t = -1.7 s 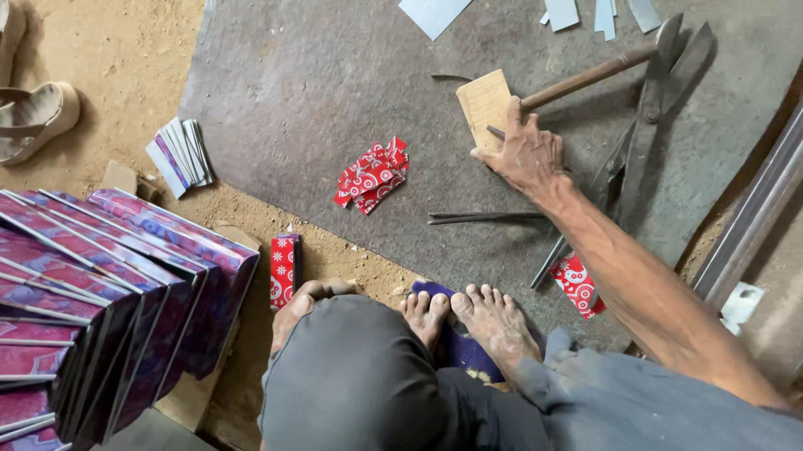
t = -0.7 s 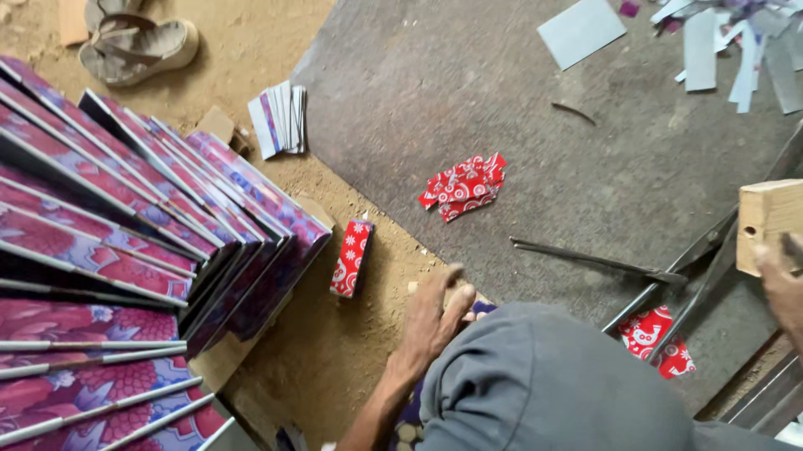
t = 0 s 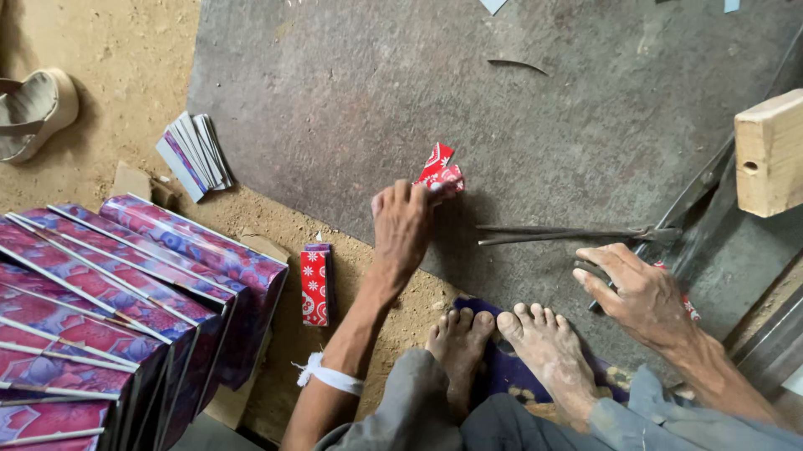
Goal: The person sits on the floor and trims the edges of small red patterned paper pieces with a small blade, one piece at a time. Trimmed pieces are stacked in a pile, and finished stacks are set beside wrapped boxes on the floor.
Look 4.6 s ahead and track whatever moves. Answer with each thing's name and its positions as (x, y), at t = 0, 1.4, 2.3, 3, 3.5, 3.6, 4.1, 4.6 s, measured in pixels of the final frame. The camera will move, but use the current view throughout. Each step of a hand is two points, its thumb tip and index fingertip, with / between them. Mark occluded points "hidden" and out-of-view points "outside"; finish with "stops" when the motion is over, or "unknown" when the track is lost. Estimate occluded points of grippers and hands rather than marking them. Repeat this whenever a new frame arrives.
long-handled metal snips: (587, 234) (587, 234) (587, 234) (587, 234) (587, 234) (587, 234) (554, 244) (682, 135)
dark pen-like metal tool: (595, 272) (583, 252) (459, 200) (483, 162) (515, 163) (488, 159) hidden hidden
bunch of red patterned pieces: (439, 175) (322, 194) (361, 193) (376, 185) (371, 191) stops
small grey template strip: hidden hidden hidden (427, 210) (434, 218) (434, 224) (430, 237) hidden
red patterned strip: hidden hidden hidden (449, 179) (478, 174) (450, 173) (425, 143) (425, 143)
left hand: (427, 205)/(421, 196) (311, 191)/(313, 188) (337, 189)/(337, 189) (375, 207)/(349, 175) (422, 240)/(420, 224) (423, 241)/(418, 233) (419, 251)/(416, 244) (420, 249)/(411, 242)
right hand: (582, 281)/(585, 254) (574, 265)/(574, 241) (462, 222)/(453, 170) (482, 187)/(493, 171) (499, 188)/(516, 179) (479, 181)/(493, 166) (554, 254)/(559, 236) (663, 150)/(697, 142)

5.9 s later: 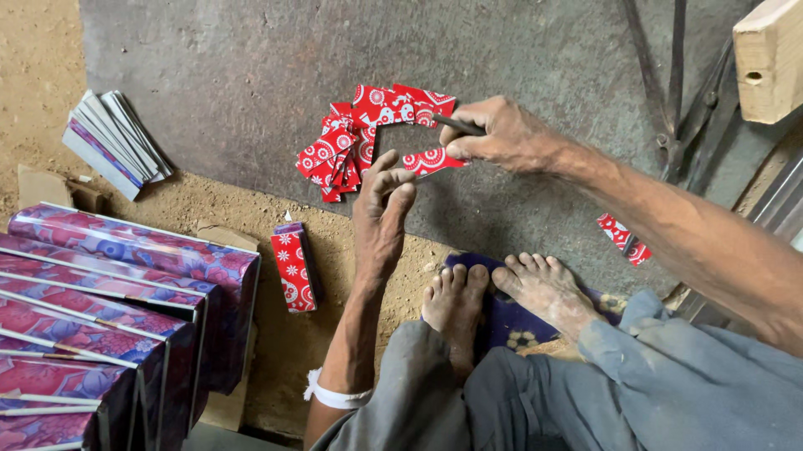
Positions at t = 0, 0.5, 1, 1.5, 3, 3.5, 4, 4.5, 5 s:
dark pen-like metal tool: (459, 125) (481, 155) (483, 158) (483, 153) (470, 157) (548, 148) (526, 101) (423, 134) (417, 136)
red patterned strip: (428, 162) (450, 161) (444, 158) (452, 154) (441, 155) (447, 151) (448, 150) (441, 155) (434, 159)
left hand: (406, 190)/(408, 178) (434, 174)/(436, 166) (441, 184)/(437, 161) (441, 178)/(439, 156) (461, 196)/(459, 161) (467, 196)/(461, 160) (482, 188)/(463, 155) (488, 193)/(476, 165) (488, 192)/(474, 161)
right hand: (451, 149)/(449, 143) (474, 180)/(468, 144) (477, 170)/(470, 148) (479, 168)/(474, 144) (474, 167)/(468, 148) (525, 153)/(525, 148) (482, 127)/(479, 121) (429, 164)/(425, 157) (426, 159)/(423, 154)

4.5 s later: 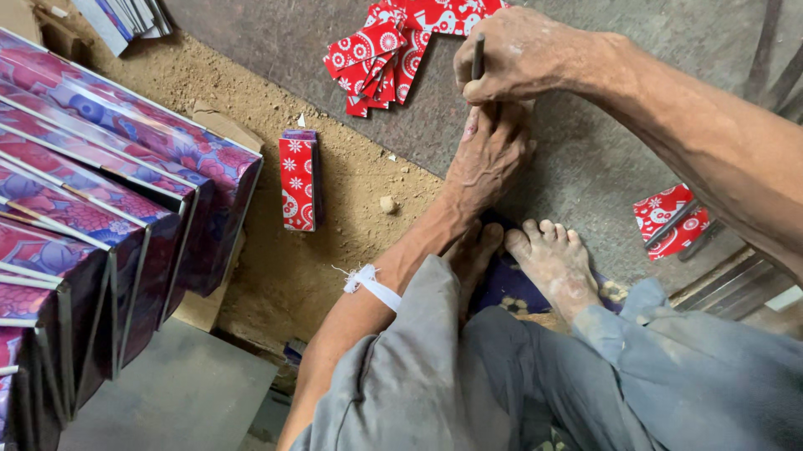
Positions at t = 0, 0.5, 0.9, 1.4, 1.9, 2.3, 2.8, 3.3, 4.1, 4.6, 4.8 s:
dark pen-like metal tool: (478, 59) (469, 60) (488, 39) (516, 44) (559, 65) (589, 66) (605, 106) (582, 142) (583, 12) (581, 71) (565, 86)
small grey template strip: (497, 95) (496, 96) (495, 97) (492, 94) (492, 97) (495, 94) (496, 93) (496, 90) (454, 142) (439, 136) (434, 137)
red patterned strip: (489, 90) (479, 94) (470, 97) (487, 88) (489, 89) (495, 87) (499, 88) (500, 84) (463, 134) (453, 133) (443, 131)
tapered red patterned strip: hidden hidden hidden hidden hidden hidden hidden hidden (550, 4) (537, 63) (523, 83)
left hand: (526, 148)/(522, 113) (527, 147)/(522, 108) (525, 145)/(518, 105) (528, 144)/(517, 101) (525, 143)/(513, 99) (525, 146)/(515, 99) (525, 147)/(517, 95) (520, 141)/(517, 96) (438, 150)/(436, 124) (423, 153)/(412, 129) (417, 156)/(406, 146)
right hand: (475, 97)/(471, 88) (473, 91)/(470, 85) (473, 81)/(470, 77) (500, 82)/(488, 74) (518, 88)/(515, 82) (539, 86)/(536, 84) (559, 96)/(558, 92) (544, 120)/(551, 112) (554, 28)/(569, 25) (563, 92)/(573, 87) (550, 104)/(557, 96)

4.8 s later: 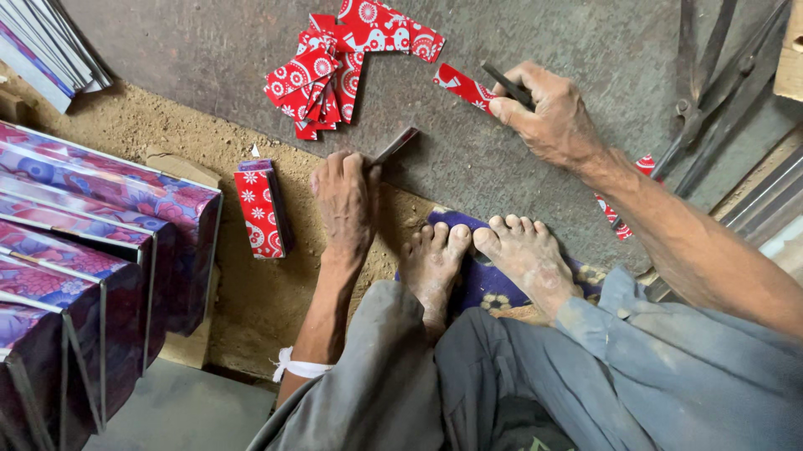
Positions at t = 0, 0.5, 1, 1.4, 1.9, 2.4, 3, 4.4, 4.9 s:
dark pen-like metal tool: (507, 85) (504, 88) (498, 94) (503, 91) (490, 99) (487, 102) (482, 101) (512, 63) (505, 73)
small grey template strip: (391, 149) (366, 157) (459, 126) (460, 122) (459, 110) (460, 111) (458, 111) (451, 107) (447, 111)
red patterned strip: (397, 144) (379, 138) (376, 146) stops
tapered red patterned strip: (467, 88) (463, 106) (459, 118) (461, 111) (460, 100) (458, 101) (448, 104) (449, 101) (441, 104)
left hand: (377, 170)/(364, 162) (349, 179)/(346, 159) (427, 128)/(423, 114) (431, 121)/(432, 115) (442, 122)/(440, 102) (444, 126)/(439, 104) (434, 137)/(438, 112) (481, 153)/(474, 112) (483, 154)/(473, 111)
right hand: (495, 105)/(502, 96) (499, 106)/(495, 91) (492, 120)/(484, 106) (491, 120)/(485, 90) (485, 116)/(488, 96) (486, 119)/(484, 92) (485, 117)/(485, 94) (473, 84)/(471, 84) (479, 91)/(475, 90)

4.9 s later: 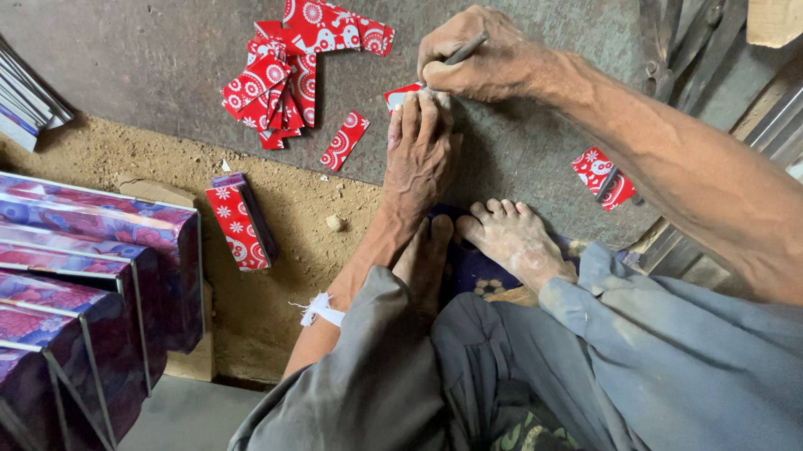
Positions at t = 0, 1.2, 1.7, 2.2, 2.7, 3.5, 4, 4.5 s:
dark pen-like metal tool: (463, 51) (528, 106) (513, 144) (452, 41) (392, 76) (454, 61) (466, 41) (450, 52)
tapered red patterned strip: (406, 91) (420, 89) (417, 89) (394, 99) (392, 100) (390, 102) (396, 102) (383, 107)
left hand: (457, 137)/(440, 95) (461, 139)/(442, 95) (460, 134)/(443, 94) (464, 134)/(451, 99) (465, 171)/(450, 157) (469, 140)/(451, 106) (461, 134)/(449, 100) (468, 136)/(449, 104)
right hand: (438, 74)/(436, 73) (483, 86)/(476, 82) (474, 119)/(475, 116) (425, 84)/(417, 73) (402, 110)/(397, 100) (430, 90)/(429, 79) (428, 80)/(425, 76) (415, 83)/(412, 77)

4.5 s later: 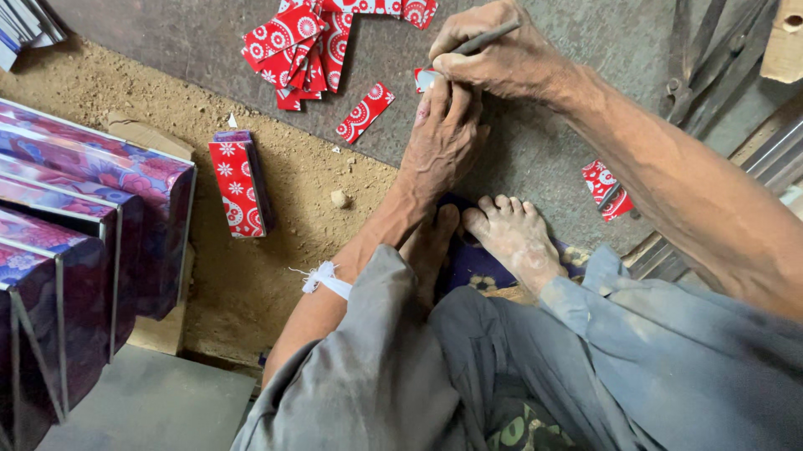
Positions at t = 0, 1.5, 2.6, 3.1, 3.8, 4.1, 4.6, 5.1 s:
dark pen-like metal tool: (484, 38) (455, 103) (542, 63) (540, 73) (473, 69) (477, 65) (475, 47) (473, 46)
small grey template strip: (430, 79) hidden (517, 65) (505, 77) (446, 84) (453, 76) (453, 67) (452, 69)
tapered red patterned strip: (423, 75) (446, 80) (362, 118) stops
red patterned strip: hidden hidden (289, 29) (352, 46) (440, 74) (445, 67) (452, 56) (452, 59)
left hand: (483, 129)/(469, 94) (432, 115)/(409, 68) (288, 52)/(257, 22) (329, 82)/(330, 71) (418, 84)/(421, 71) (420, 75)/(421, 69) (435, 83)/(430, 66) (433, 88)/(429, 66)
right hand: (444, 63)/(441, 58) (464, 122)/(466, 102) (528, 85)/(535, 76) (527, 92)/(526, 77) (481, 97)/(478, 63) (477, 89)/(475, 52) (479, 73)/(478, 49) (478, 75)/(483, 44)

